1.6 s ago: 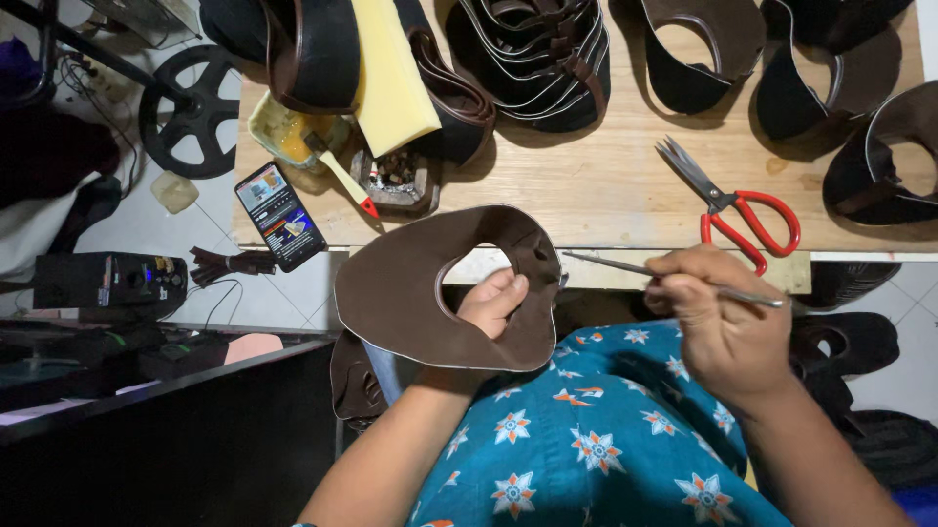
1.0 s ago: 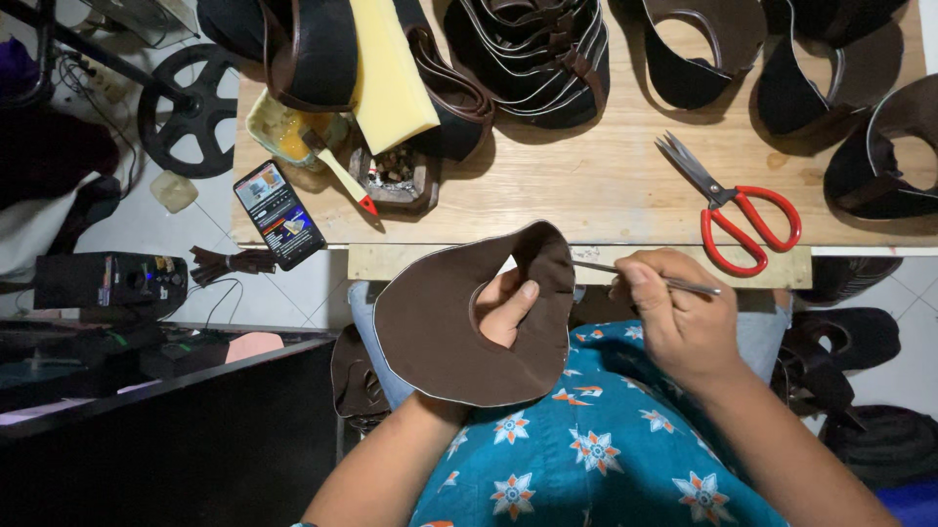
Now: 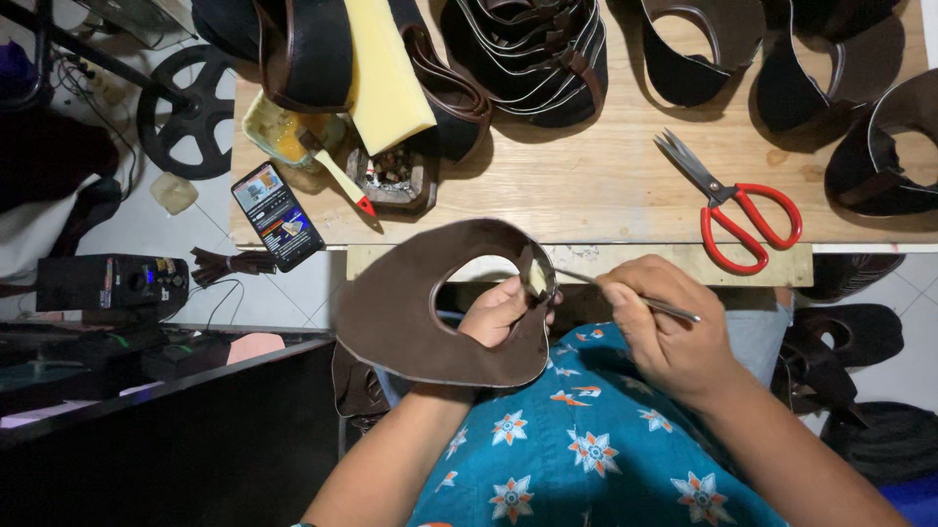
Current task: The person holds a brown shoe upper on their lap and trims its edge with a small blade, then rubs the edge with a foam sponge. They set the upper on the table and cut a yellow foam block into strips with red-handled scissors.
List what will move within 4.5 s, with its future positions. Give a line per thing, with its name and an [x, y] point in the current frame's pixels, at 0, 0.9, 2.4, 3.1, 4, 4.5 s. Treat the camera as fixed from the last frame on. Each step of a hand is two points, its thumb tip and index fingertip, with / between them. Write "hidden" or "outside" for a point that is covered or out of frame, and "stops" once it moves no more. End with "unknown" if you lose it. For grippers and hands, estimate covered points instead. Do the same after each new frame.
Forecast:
brown and black shoe upper: [437, 307] [434, 311] [427, 326] [455, 283] [560, 264] [569, 314]
thin metal rod tool: [627, 293] [615, 303] [615, 317] [681, 276] [614, 236] hidden
left hand: [529, 288]/[550, 292] [527, 287]/[549, 287] [536, 298]/[548, 293] [532, 276]/[540, 262] [549, 275]/[557, 286] [552, 289]/[553, 281]
right hand: [610, 289]/[601, 285] [593, 301]/[592, 298] [588, 315]/[585, 300] [665, 260]/[647, 267] [567, 263]/[576, 241] [565, 264]/[569, 239]

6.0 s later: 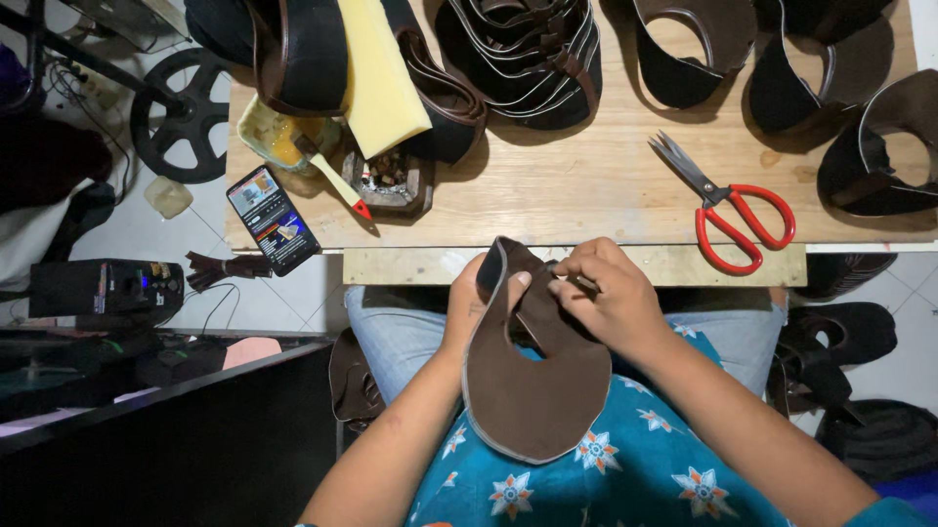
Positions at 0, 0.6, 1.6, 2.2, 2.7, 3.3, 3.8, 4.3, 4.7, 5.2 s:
brown and black shoe upper: [533, 359] [531, 365] [547, 374] [546, 358] [566, 374] [556, 363] [555, 364] [544, 370] stops
thin metal rod tool: [580, 281] [579, 291] [581, 274] [571, 292] [579, 292] [583, 284] [572, 304] [566, 292] [581, 270] [585, 262]
left hand: [526, 278]/[525, 269] [526, 276]/[522, 275] [531, 285]/[522, 276] [541, 289]/[529, 277] [538, 295]/[527, 279] [542, 295]/[525, 264] [536, 289]/[516, 268] [539, 290]/[512, 266] stops
right hand: [556, 291]/[560, 274] [557, 298]/[561, 291] [559, 283]/[563, 280] [552, 299]/[566, 287] [553, 306]/[565, 292] [568, 295]/[565, 282] [559, 309]/[562, 294] [550, 301]/[547, 290] [553, 280]/[558, 302] [551, 290]/[559, 280]

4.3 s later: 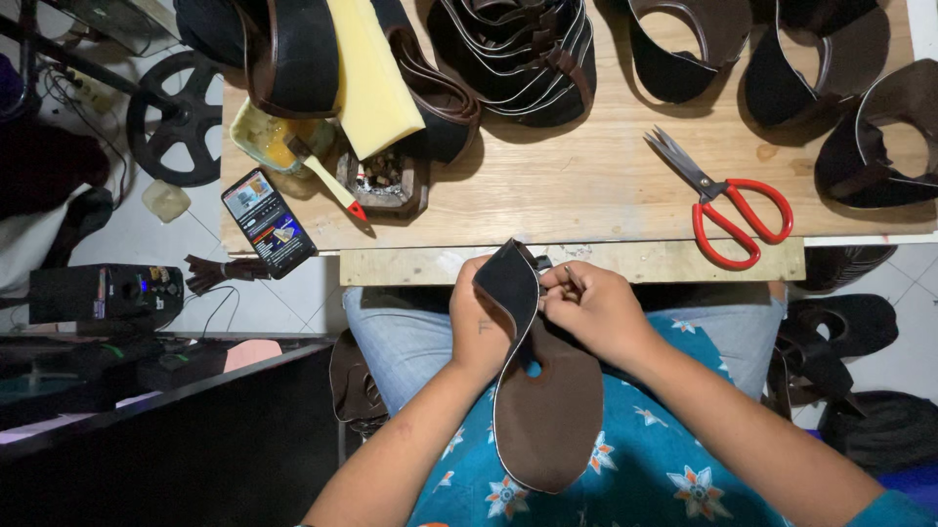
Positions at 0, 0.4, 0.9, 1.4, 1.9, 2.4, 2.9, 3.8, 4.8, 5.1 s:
brown and black shoe upper: [542, 369] [549, 378] [546, 372] [499, 238] [505, 278] [591, 246] [611, 241] [574, 187] [613, 136] [617, 166]
thin metal rod tool: [563, 290] [578, 268] [582, 260] [586, 252] [591, 243] hidden hidden [583, 259] [571, 259] [564, 268]
left hand: [536, 289]/[508, 265] [534, 292]/[508, 266] [540, 292]/[515, 263] [541, 277]/[544, 241] [547, 281]/[544, 231] [544, 265]/[550, 233] [537, 265]/[567, 245] [541, 179]/[539, 170] [534, 200]/[531, 194] [521, 206]/[511, 175]
right hand: [547, 299]/[544, 288] [549, 279]/[555, 300] [547, 289]/[556, 278] [563, 273]/[563, 250] [566, 259]/[568, 238] [560, 241]/[564, 221] [576, 213]/[579, 204] [573, 178]/[565, 178] [573, 168]/[577, 145] [568, 188]/[566, 192]

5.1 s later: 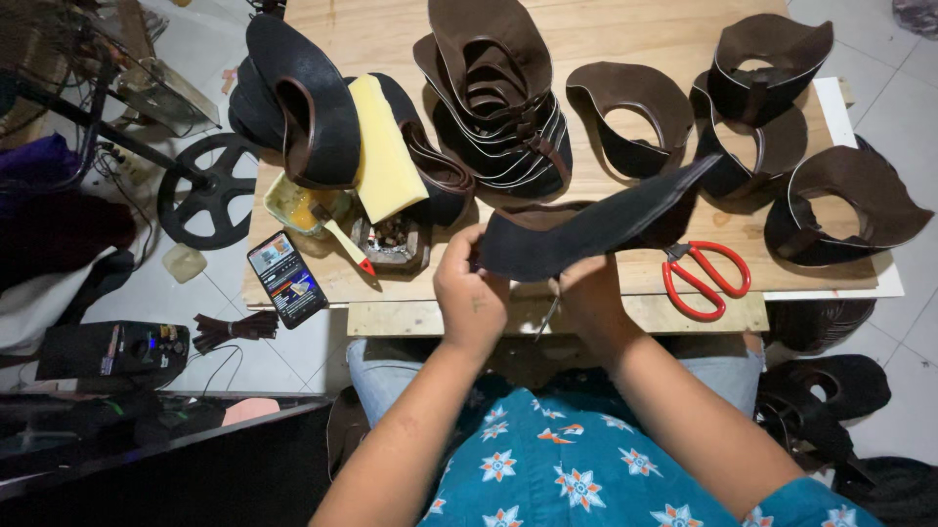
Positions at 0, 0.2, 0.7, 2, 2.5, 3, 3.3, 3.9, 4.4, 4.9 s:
brown and black shoe upper: [586, 228] [573, 233] [577, 241] [533, 231] [567, 177] outside [487, 15] [492, 35] stops
thin metal rod tool: [548, 316] hidden hidden [636, 265] [631, 274] [566, 148] [537, 93] [661, 76] [650, 144] [636, 231]
brown and black shoe upper: [767, 67] [767, 67] [767, 67] [767, 67] [767, 67] [767, 67] [767, 67] [767, 67] [775, 37] [570, 115]
left hand: [505, 259]/[496, 234] [505, 257]/[506, 233] [531, 276]/[520, 251] [530, 282]/[537, 263] [546, 315]/[541, 299] [489, 257]/[482, 253] [489, 269]/[479, 268] [492, 266]/[479, 265] [493, 266]/[480, 265] [485, 270]/[477, 262]
right hand: [548, 247]/[548, 251] [546, 271]/[537, 258] [533, 272]/[536, 253] [582, 291]/[579, 273] [574, 296]/[571, 292] [562, 114]/[576, 118] [490, 122]/[501, 110] [650, 105]/[665, 88] [750, 52]/[755, 36] [621, 240]/[625, 222]

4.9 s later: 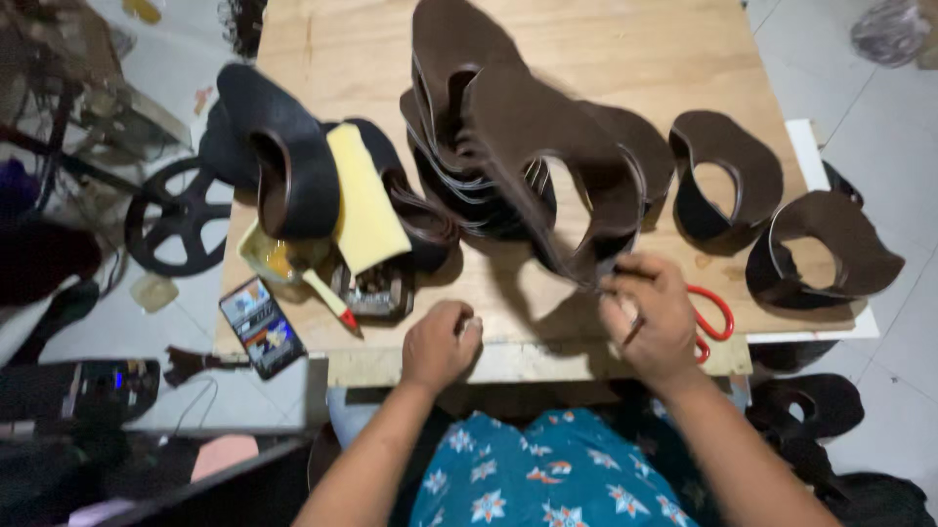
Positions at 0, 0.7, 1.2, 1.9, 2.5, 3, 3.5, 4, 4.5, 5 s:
thin metal rod tool: [630, 329] [610, 379] [602, 398] [584, 370] stops
brown and black shoe upper: [554, 173] [508, 271] [464, 262] [479, 232] [510, 274] [516, 275] [514, 270] [499, 287] [545, 189] [608, 165]
red-handled scissors: [703, 312] [703, 312] [703, 312] [664, 311] [562, 404] [555, 399] [553, 399] [631, 370] [676, 326] [677, 321]
left hand: [470, 320]/[462, 312] [514, 346]/[502, 322] [489, 363]/[465, 321] [462, 330]/[424, 285] [488, 334]/[439, 290] [493, 337]/[443, 293] [485, 336]/[443, 293] [502, 363]/[488, 336] [515, 265]/[498, 230] [370, 261]/[399, 266]
right hand: [609, 301]/[612, 283] [556, 387]/[560, 352] [579, 268]/[589, 230] [681, 343]/[697, 314] [569, 423]/[569, 410] [559, 417]/[562, 407] [556, 420]/[564, 410] [631, 398]/[640, 358] [664, 331]/[666, 322] [660, 325]/[665, 316]

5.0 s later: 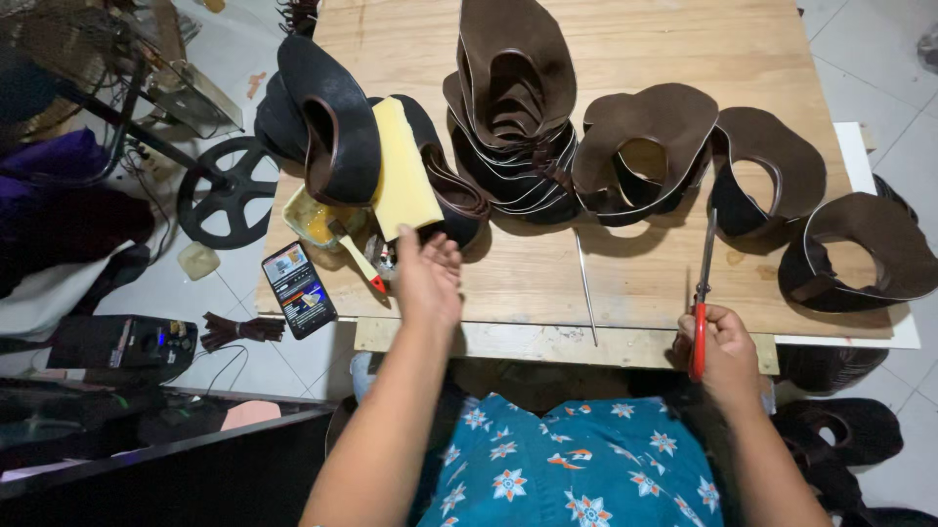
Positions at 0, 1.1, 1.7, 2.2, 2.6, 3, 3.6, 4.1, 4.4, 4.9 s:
red-handled scissors: [701, 300] [571, 320] [681, 289] [680, 294] [684, 293] [685, 294] [672, 302] [580, 361] [574, 355] [572, 356]
yellow foam block: [405, 171] [423, 307] [215, 344] [189, 237] [374, 196] [369, 177] [336, 261] [484, 283] [490, 288] [491, 293]
black shoe upper with brown lining: [330, 120] [330, 120] [330, 120] [314, 99] [302, 82] [356, 86] [348, 125] stops
left hand: [405, 226]/[431, 236] [468, 323]/[465, 314] [277, 332]/[272, 323] [259, 251]/[251, 241] [323, 225]/[320, 192] [361, 220]/[345, 191] [390, 285]/[377, 269] [523, 298]/[526, 292] [531, 300]/[537, 301] [530, 307]/[537, 306]
right hand: [684, 313]/[690, 306] [584, 343]/[595, 309] [689, 317]/[707, 282] [680, 317]/[710, 287] [681, 318]/[711, 289] [684, 319]/[712, 289] [666, 335]/[693, 303] [565, 383]/[569, 374] [556, 378]/[563, 362] [555, 380]/[563, 362]

